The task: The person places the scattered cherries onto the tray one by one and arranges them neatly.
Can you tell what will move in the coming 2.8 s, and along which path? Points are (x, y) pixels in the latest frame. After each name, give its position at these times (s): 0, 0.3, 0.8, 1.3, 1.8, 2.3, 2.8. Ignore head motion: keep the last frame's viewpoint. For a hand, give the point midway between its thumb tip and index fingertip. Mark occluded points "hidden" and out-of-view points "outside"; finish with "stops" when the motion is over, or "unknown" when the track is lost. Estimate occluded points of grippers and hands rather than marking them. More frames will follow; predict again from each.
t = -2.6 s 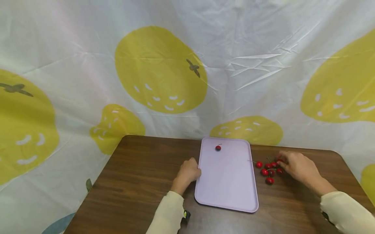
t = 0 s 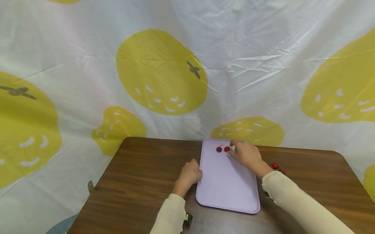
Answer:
dark red cherry: (282, 172) (282, 172) (282, 172) (282, 172) (282, 170) (281, 160) (240, 156)
right hand: (230, 148) (243, 145) (270, 155) (276, 167) (276, 169) (273, 160) (239, 155)

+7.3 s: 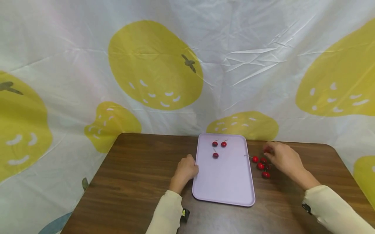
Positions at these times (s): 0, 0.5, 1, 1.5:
red cherry: (267, 150) (254, 148) (237, 143) (231, 144)
right hand: (262, 151) (250, 148) (235, 143) (230, 144)

